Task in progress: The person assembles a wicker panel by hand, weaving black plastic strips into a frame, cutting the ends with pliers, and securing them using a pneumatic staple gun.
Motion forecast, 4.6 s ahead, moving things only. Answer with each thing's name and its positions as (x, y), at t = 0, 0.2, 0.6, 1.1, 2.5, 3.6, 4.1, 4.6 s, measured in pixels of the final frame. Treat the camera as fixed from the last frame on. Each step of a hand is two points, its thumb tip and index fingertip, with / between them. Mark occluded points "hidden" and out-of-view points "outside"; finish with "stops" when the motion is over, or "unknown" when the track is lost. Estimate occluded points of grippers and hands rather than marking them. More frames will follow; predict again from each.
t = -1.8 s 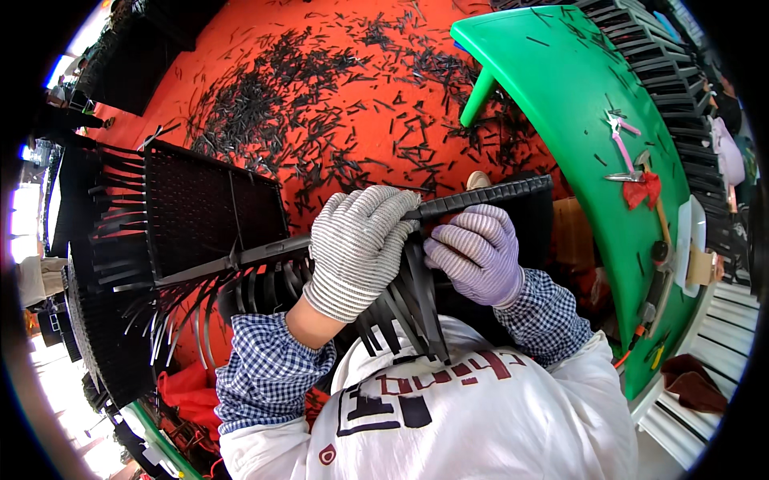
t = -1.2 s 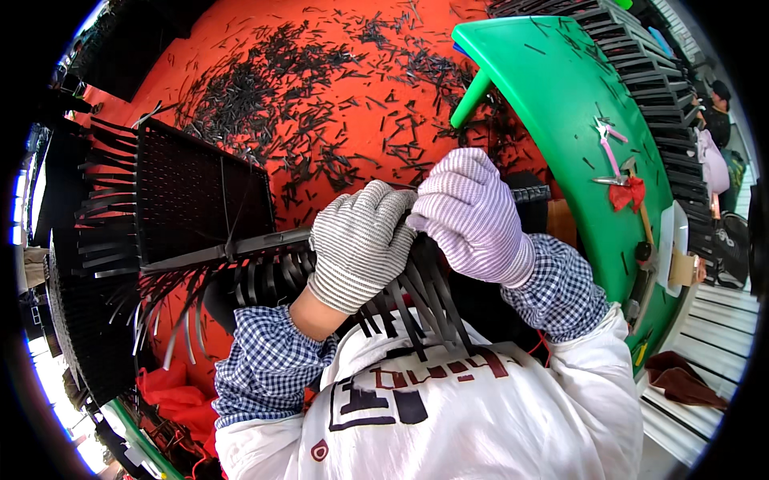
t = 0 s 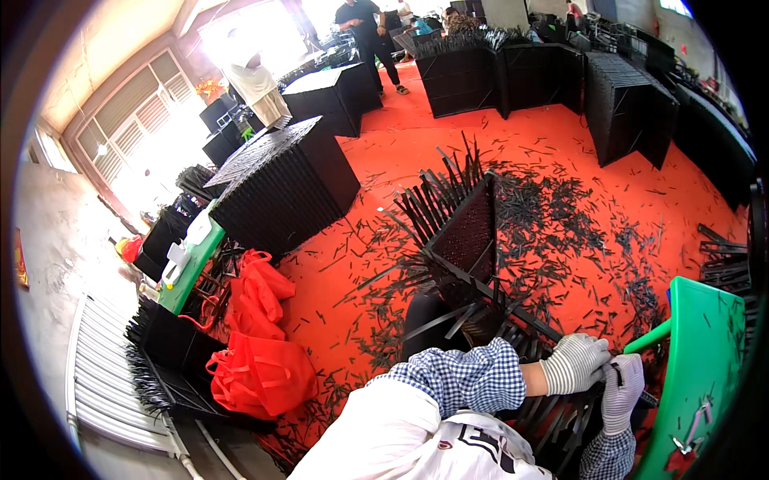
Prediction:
black wicker panel frame: (487, 288) (488, 290) (496, 290) (496, 284) (554, 309) (514, 288) (503, 288) (505, 285)
gray pneumatic staple gun: hidden hidden hidden hidden hidden hidden (686, 437) (626, 414)
left hand: (598, 373)/(597, 355) (597, 371)/(597, 355) (595, 367)/(599, 354) (598, 365)/(604, 349) (605, 345)/(606, 342) (614, 341)/(611, 336) (619, 344)/(616, 333) (624, 343)/(618, 333)
right hand: (605, 367)/(613, 365) (607, 364)/(613, 363) (602, 363)/(611, 362) (609, 361)/(614, 364) (609, 370)/(629, 357) unknown

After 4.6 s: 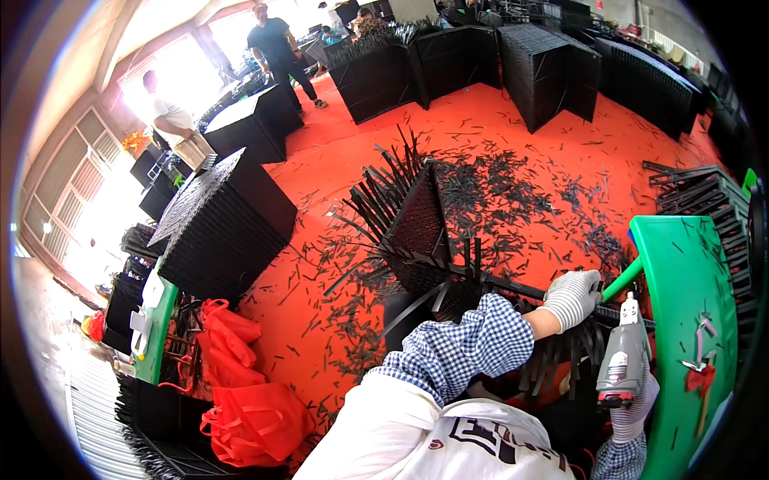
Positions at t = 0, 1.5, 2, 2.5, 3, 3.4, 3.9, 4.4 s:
black wicker panel frame: (463, 271) (492, 271) (496, 276) (499, 277) (499, 275) (498, 274) (500, 275) (517, 281)
gray pneumatic staple gun: (625, 358) (593, 360) (588, 364) (584, 363) (583, 362) (583, 362) (659, 380) (692, 431)
left hand: (598, 293)/(590, 285) (591, 287)/(584, 282) (588, 286)/(582, 283) (590, 282)/(583, 279) (589, 279)/(582, 278) (588, 279)/(581, 278) (592, 277)/(583, 276) (569, 318)/(570, 292)
right hand: (617, 372)/(638, 347) (590, 390)/(605, 351) (588, 389)/(598, 357) (588, 385)/(596, 357) (584, 387)/(597, 355) (582, 385)/(598, 356) (651, 400)/(673, 381) (685, 434)/(693, 437)

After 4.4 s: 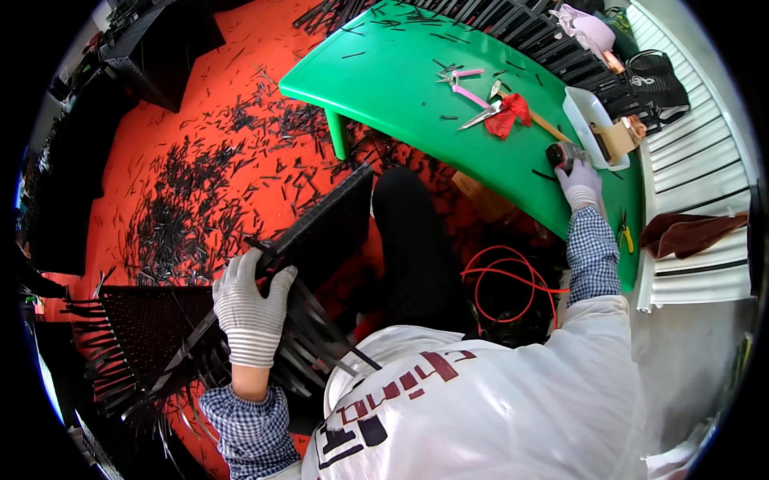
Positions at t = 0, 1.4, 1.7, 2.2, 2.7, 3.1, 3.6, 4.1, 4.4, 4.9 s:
black wicker panel frame: (204, 318) (210, 335) (210, 336) (221, 344) (247, 321) (243, 327) (231, 347) (230, 356) (229, 350) (228, 346)
pink-handled cutting pliers: (461, 83) (345, 215) (331, 233) (377, 120) (457, 99) (439, 105) stops
left hand: (284, 268)/(257, 252) (291, 264)/(275, 252) (293, 262)/(278, 251) (303, 285)/(280, 267) (331, 335)/(311, 321) (324, 321)/(302, 308) (321, 313)/(309, 288) (326, 297)/(308, 285) (335, 293)/(310, 279) (327, 291)/(306, 280)
right hand: (560, 165)/(574, 158) (359, 212)/(315, 186) (340, 231)/(301, 216) (371, 145)/(358, 99) (438, 104)/(443, 77) (377, 257)/(350, 251) (348, 304)/(328, 299) (309, 293)/(318, 285) (309, 268)/(309, 258) (330, 258)/(295, 253)

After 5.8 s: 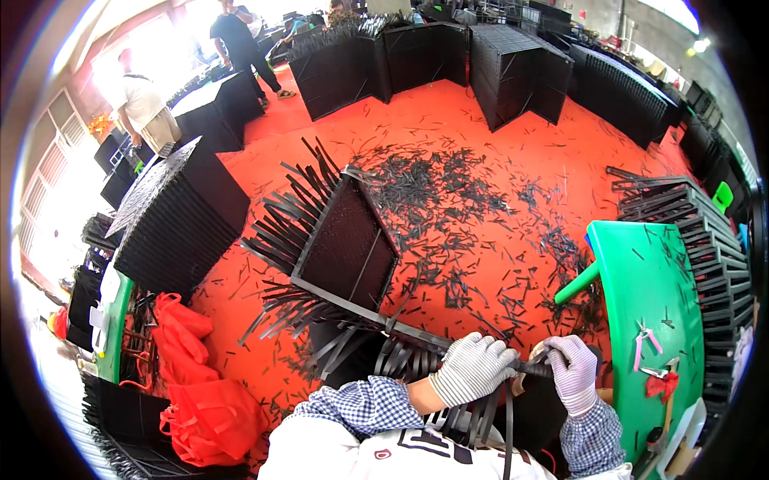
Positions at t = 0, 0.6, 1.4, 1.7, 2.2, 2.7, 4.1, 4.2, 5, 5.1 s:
black wicker panel frame: (390, 314) (392, 318) (438, 322) (437, 322) (433, 325) (421, 319) (383, 286) (383, 286) (428, 296) (431, 299)
left hand: (511, 370)/(512, 350) (502, 384)/(507, 359) (486, 385)/(499, 365) (485, 386)/(497, 367) (484, 391)/(489, 374) (475, 397)/(493, 386) (509, 349)/(517, 335) (510, 348)/(518, 332) (498, 331)/(514, 315) (499, 335)/(516, 318)
right hand: (553, 349)/(549, 339) (553, 366)/(544, 360) (537, 371)/(530, 363) (527, 371)/(519, 366) (516, 369)/(512, 366) (512, 370)/(508, 367) (523, 344)/(529, 347) (524, 342)/(530, 345) (495, 381)/(505, 366) (495, 385)/(502, 369)

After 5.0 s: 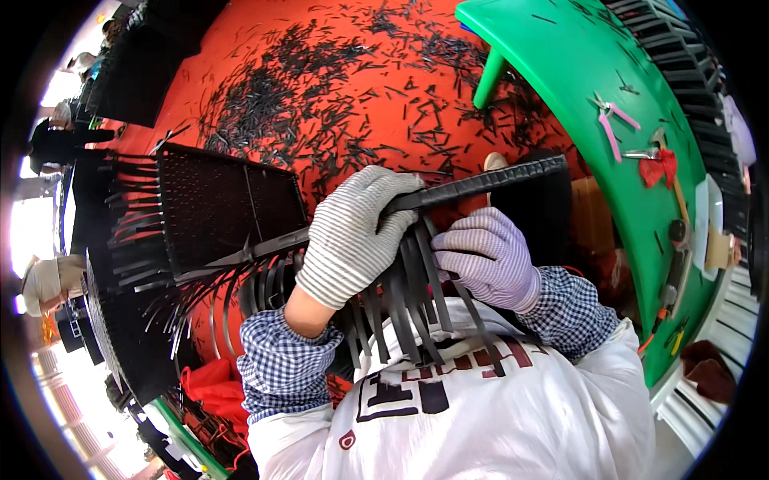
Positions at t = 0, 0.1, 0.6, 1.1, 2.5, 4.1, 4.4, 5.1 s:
black wicker panel frame: (282, 240) (286, 241) (289, 241) (291, 244) (258, 244) (281, 232) (276, 230) (273, 234)
gray pneumatic staple gun: (675, 254) (675, 254) (675, 254) (675, 254) hidden (729, 215) (565, 239) (461, 249)
left hand: (402, 213)/(409, 181) (408, 217)/(414, 184) (415, 217)/(410, 190) (423, 221)/(416, 196) (444, 185)/(425, 170) (410, 147)/(392, 147) (407, 141)/(388, 142) (402, 139)/(380, 142)
right hand: (443, 272)/(438, 254) (447, 276)/(438, 259) (444, 279)/(437, 262) (411, 231)/(418, 214) (471, 143)/(477, 145) (716, 226)/(715, 225) (570, 261)/(581, 214) (497, 254)/(476, 219)

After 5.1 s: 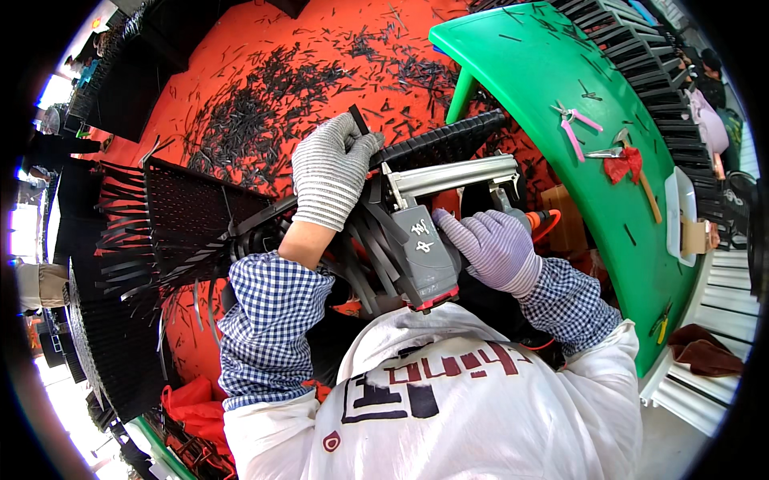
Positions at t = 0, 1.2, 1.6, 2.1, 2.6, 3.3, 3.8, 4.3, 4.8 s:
black wicker panel frame: (258, 221) (258, 222) (253, 224) (288, 204) (271, 225) (264, 236) (265, 238) (267, 233) (271, 241)
gray pneumatic staple gun: (428, 235) (422, 232) (527, 214) (646, 230) hidden hidden hidden hidden (628, 220)
pink-handled cutting pliers: (573, 125) (573, 125) (573, 125) (573, 125) (571, 122) (431, 175) (442, 166) (588, 116) (569, 109)
left hand: (375, 139)/(356, 141) (375, 134)/(353, 142) (372, 137)/(353, 145) (367, 190)/(344, 173) (381, 204)/(353, 183) (391, 206)/(357, 176) (391, 209)/(357, 178) (370, 200)/(364, 173) (390, 202)/(378, 182)
right hand: (461, 238)/(440, 206) (460, 237)/(441, 204) (544, 236)/(554, 199) (642, 233)/(655, 236) (566, 135)/(574, 106) (453, 193)/(427, 145) (468, 179)/(446, 138) (572, 113)/(581, 92) (429, 228)/(411, 214)

